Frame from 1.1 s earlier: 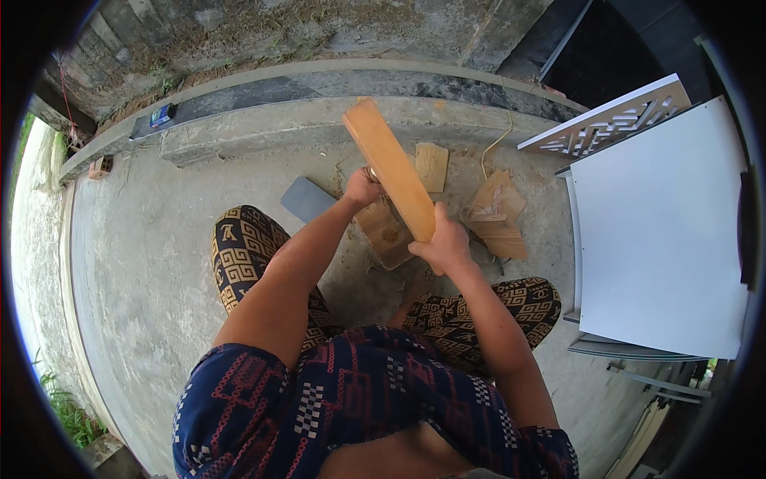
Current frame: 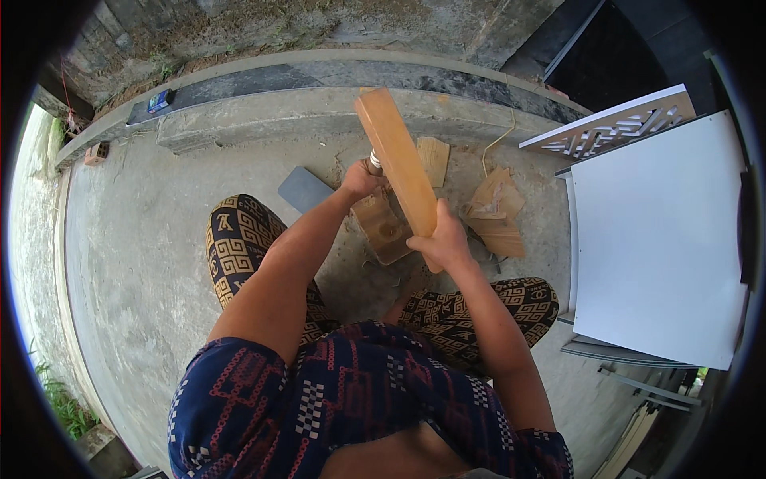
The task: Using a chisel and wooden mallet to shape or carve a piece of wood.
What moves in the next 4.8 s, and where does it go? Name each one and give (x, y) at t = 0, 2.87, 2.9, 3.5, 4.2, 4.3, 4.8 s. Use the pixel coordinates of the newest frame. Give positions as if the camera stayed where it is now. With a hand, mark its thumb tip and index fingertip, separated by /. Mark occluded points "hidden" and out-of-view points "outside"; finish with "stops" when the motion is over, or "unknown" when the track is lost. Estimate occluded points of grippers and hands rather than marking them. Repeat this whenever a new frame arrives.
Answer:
long wooden mallet: (402, 171) (460, 148) (457, 153) (424, 162) (426, 184) (414, 177) (426, 158)
chisel with metal-ringed handle: (373, 166) (395, 164) (395, 165) (392, 165) (398, 171) (385, 169) (378, 167)
left hand: (388, 182)/(385, 174) (402, 181)/(398, 170) (402, 181)/(399, 170) (398, 182)/(397, 170) (410, 188)/(408, 172) (399, 184)/(397, 175) (395, 178)/(385, 176)
right hand: (412, 239)/(435, 206) (426, 233)/(450, 194) (427, 233)/(452, 194) (422, 232)/(445, 197) (427, 245)/(442, 217) (417, 240)/(434, 213) (421, 231)/(448, 195)

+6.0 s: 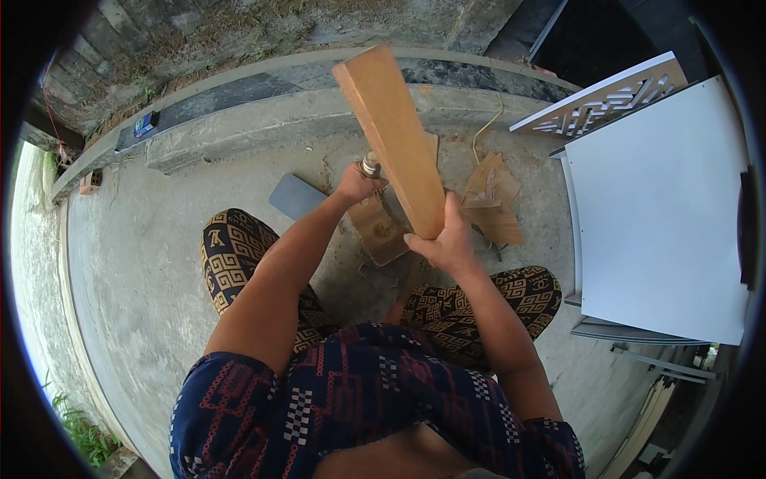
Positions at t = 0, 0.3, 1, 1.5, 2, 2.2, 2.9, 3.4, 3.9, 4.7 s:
long wooden mallet: (399, 152) (387, 172) (394, 176) (396, 168) (390, 177) (397, 170) (400, 171) (400, 170) (398, 175) (388, 179)
right hand: (410, 236)/(434, 194) (408, 241)/(426, 203) (410, 234)/(432, 202) (410, 233)/(432, 199) (407, 238)/(430, 204) (408, 240)/(429, 204) (412, 236)/(433, 203) (413, 236)/(436, 203) (402, 238)/(416, 209) (406, 241)/(427, 205)

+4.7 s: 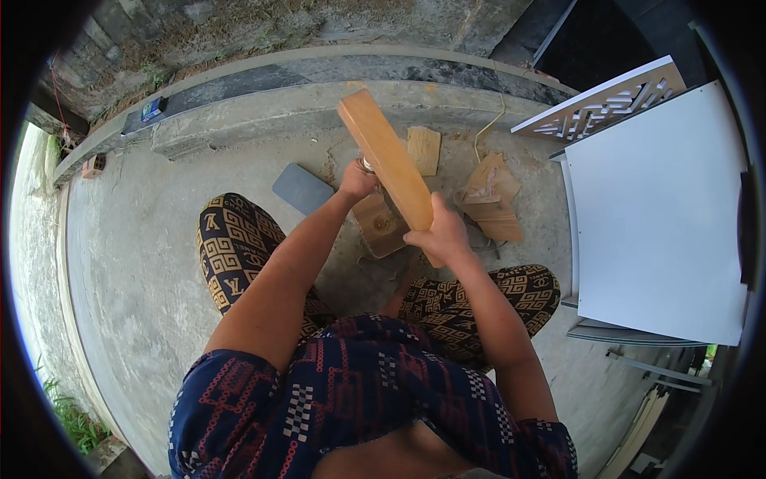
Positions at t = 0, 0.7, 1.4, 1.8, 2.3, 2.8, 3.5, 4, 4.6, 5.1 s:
long wooden mallet: (393, 169) (378, 166) (400, 161) (426, 136) (412, 139) (427, 131) (405, 155) (393, 167) (403, 164) (393, 170)
chisel with metal-ringed handle: (366, 166) (369, 164) (371, 162) (380, 166) (377, 167) (378, 168) (379, 168) (379, 169) (379, 170) (382, 174)
right hand: (407, 230)/(429, 196) (402, 238)/(423, 193) (413, 230)/(432, 193) (420, 218)/(443, 185) (415, 222)/(438, 188) (416, 219)/(445, 181) (411, 224)/(434, 192) (414, 233)/(435, 206) (414, 232)/(435, 202) (411, 241)/(430, 208)

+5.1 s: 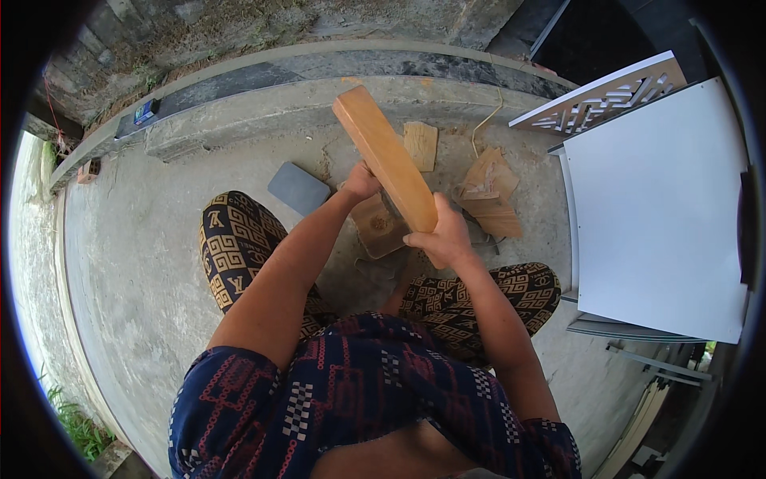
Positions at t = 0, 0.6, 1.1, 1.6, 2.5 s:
long wooden mallet: (391, 166) (427, 137) (421, 140) (425, 135) (402, 149)
left hand: (394, 175)/(395, 164) (393, 188)/(390, 177) (387, 182)/(385, 174) (386, 183)/(382, 176) (388, 176)/(388, 164)
right hand: (411, 238)/(430, 204) (421, 228)/(448, 187) (416, 229)/(444, 189) (417, 226)/(446, 186) (414, 228)/(438, 189)

